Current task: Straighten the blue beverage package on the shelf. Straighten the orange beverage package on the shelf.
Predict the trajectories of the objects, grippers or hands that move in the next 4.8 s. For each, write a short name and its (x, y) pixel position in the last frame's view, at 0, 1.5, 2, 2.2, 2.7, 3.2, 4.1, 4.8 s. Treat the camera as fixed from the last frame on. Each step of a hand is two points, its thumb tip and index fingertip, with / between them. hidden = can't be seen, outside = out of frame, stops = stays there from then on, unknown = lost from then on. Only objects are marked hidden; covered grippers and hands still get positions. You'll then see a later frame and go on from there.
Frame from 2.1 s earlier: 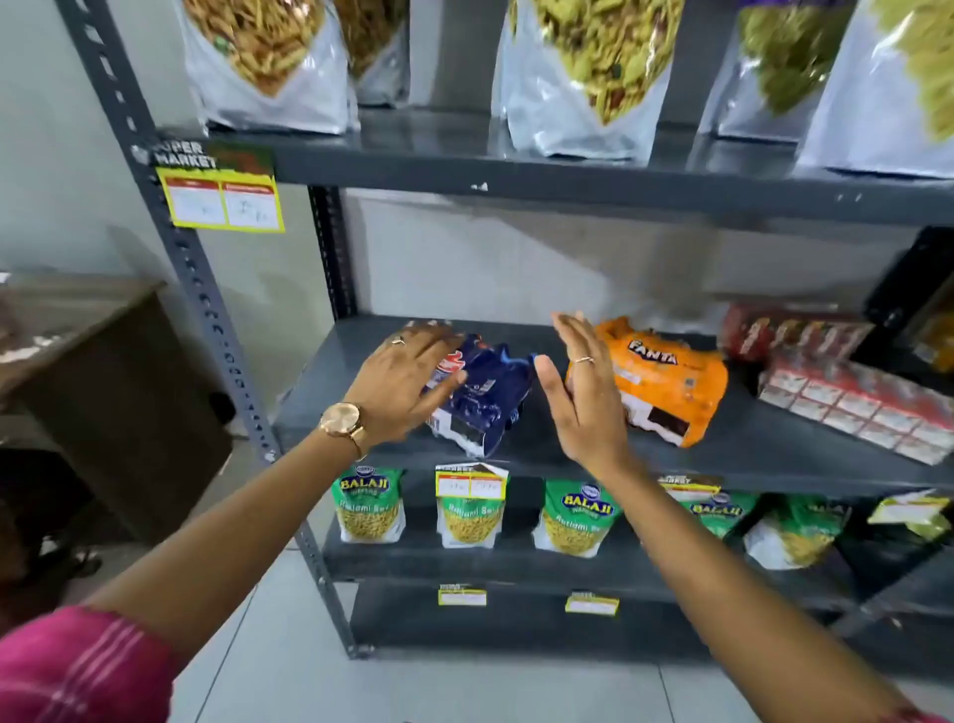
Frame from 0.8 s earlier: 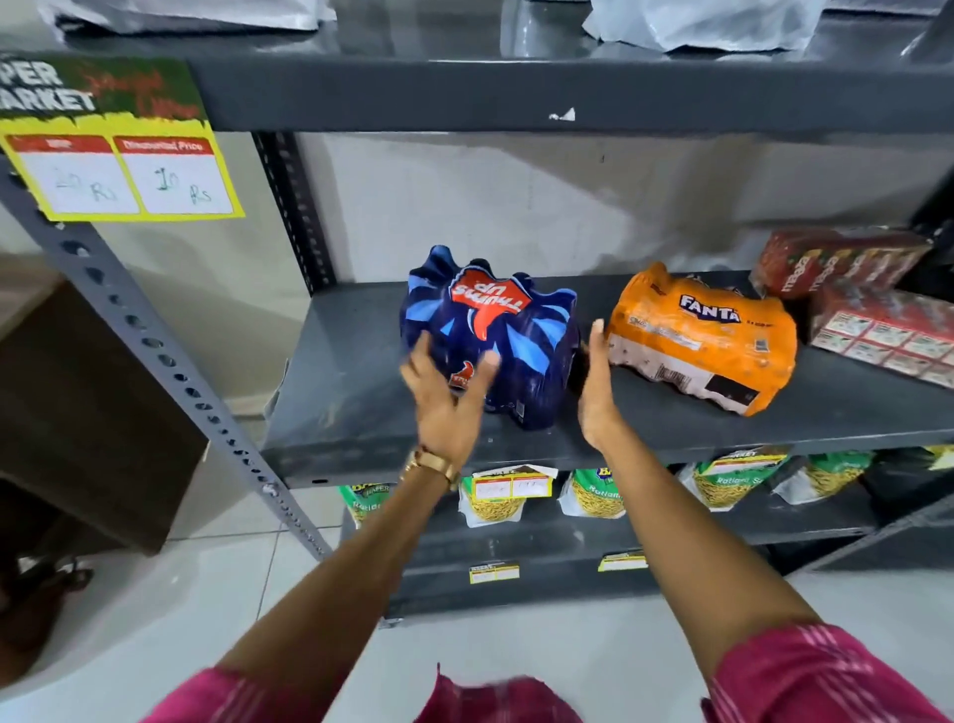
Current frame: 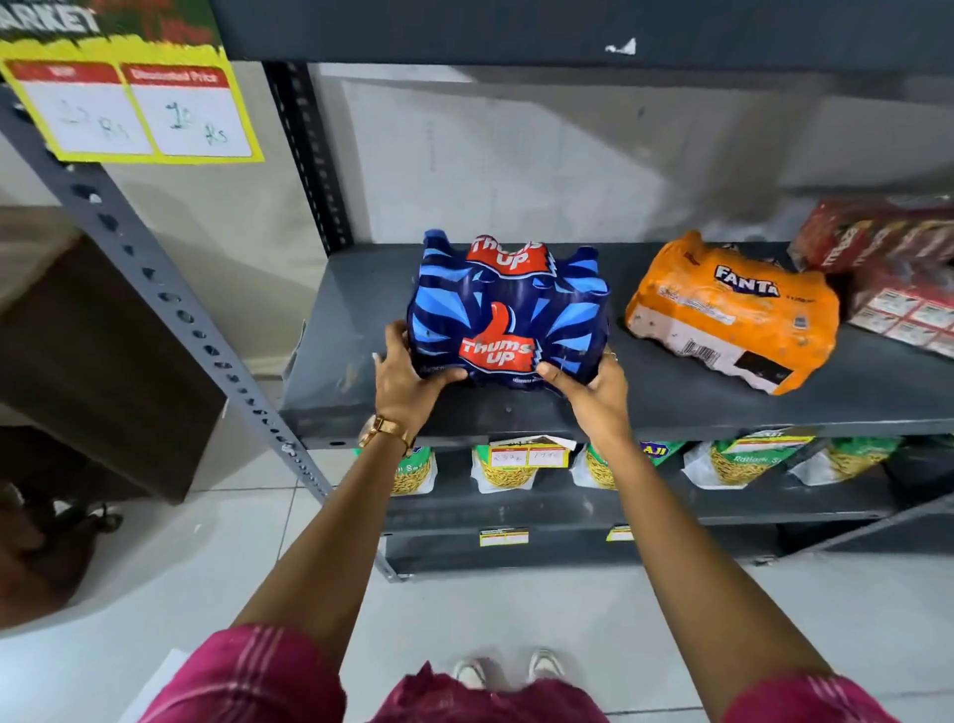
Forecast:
blue Thums Up bottle pack: (507, 313) (341, 358) stops
orange Fanta bottle pack: (732, 313) (721, 311) (722, 283) (726, 281) (748, 301) (731, 301) (755, 338) (771, 335)
left hand: (468, 370)/(419, 330) (743, 289)/(685, 283) (700, 293)/(671, 278) (690, 307)/(664, 285) (778, 353)/(732, 306) (761, 345)/(678, 306) (717, 393)/(671, 359) outside
right hand: (536, 366)/(567, 337) (818, 307)/(824, 331) (810, 310)/(824, 262) (830, 298)/(829, 253) (847, 351)/(818, 364) (792, 334)/(785, 300) (825, 391)/(835, 355) outside

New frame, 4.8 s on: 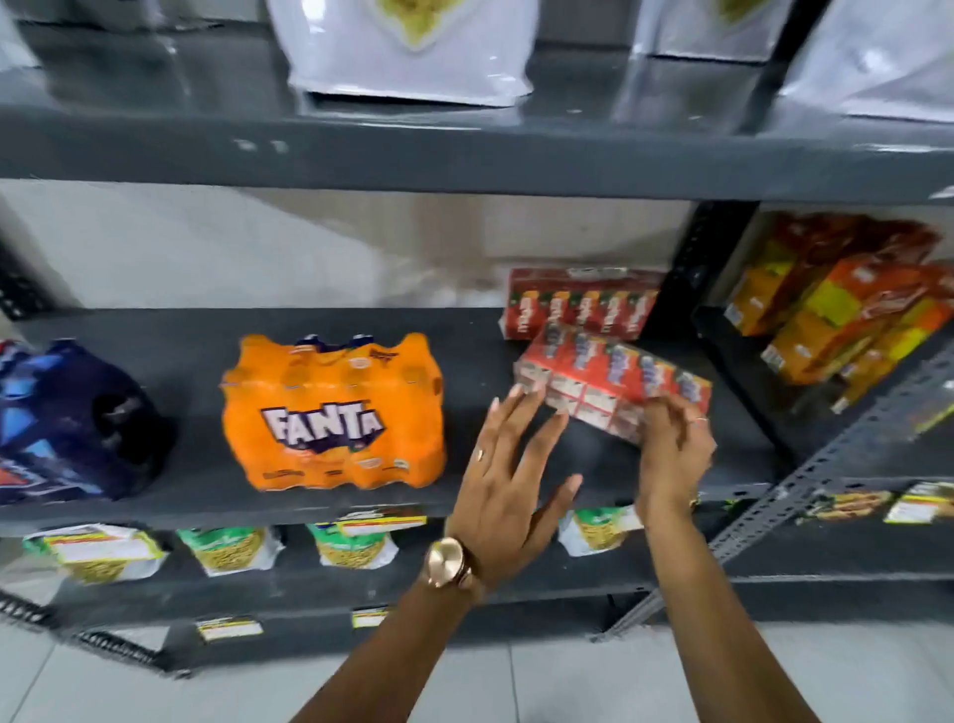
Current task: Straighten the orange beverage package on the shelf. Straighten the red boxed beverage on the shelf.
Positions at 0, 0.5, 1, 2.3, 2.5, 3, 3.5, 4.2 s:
red Maaza juice box pack: (614, 383) (609, 393) (592, 379) (555, 377) (563, 388) (581, 426) (573, 431) (563, 433)
left hand: (576, 471)/(559, 400) (572, 340)/(567, 358) (533, 359)/(526, 348) (561, 425)/(509, 391) (547, 432)/(515, 400) (562, 474)/(534, 441) (561, 478)/(535, 446) (557, 483)/(533, 447)
right hand: (649, 403)/(652, 398) (695, 392)/(684, 403) (663, 417)/(720, 354) (643, 390)/(651, 368) (665, 414)/(672, 398) (688, 454)/(706, 434) (694, 460)/(709, 437) (697, 462)/(708, 441)

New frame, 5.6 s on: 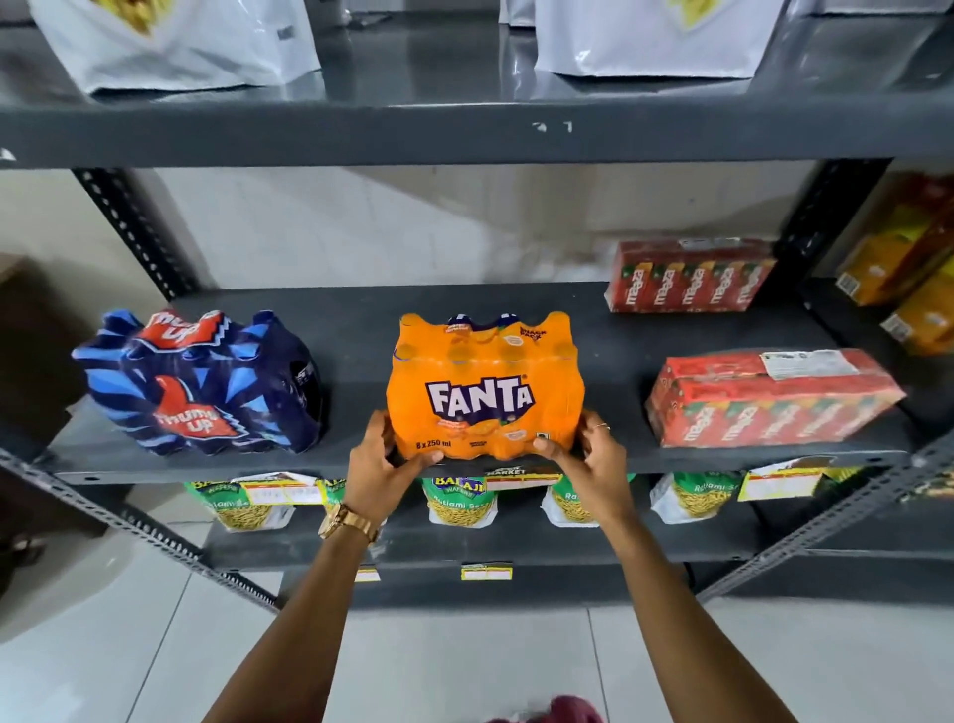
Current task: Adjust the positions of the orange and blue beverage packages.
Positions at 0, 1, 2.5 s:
blue Thums Up bottle pack: (201, 382) (309, 370) (313, 370)
left hand: (441, 458)/(406, 423) (182, 445)/(145, 393) (137, 453)/(113, 422)
right hand: (536, 444)/(556, 418) (262, 436)/(293, 418) (240, 450)/(281, 421)

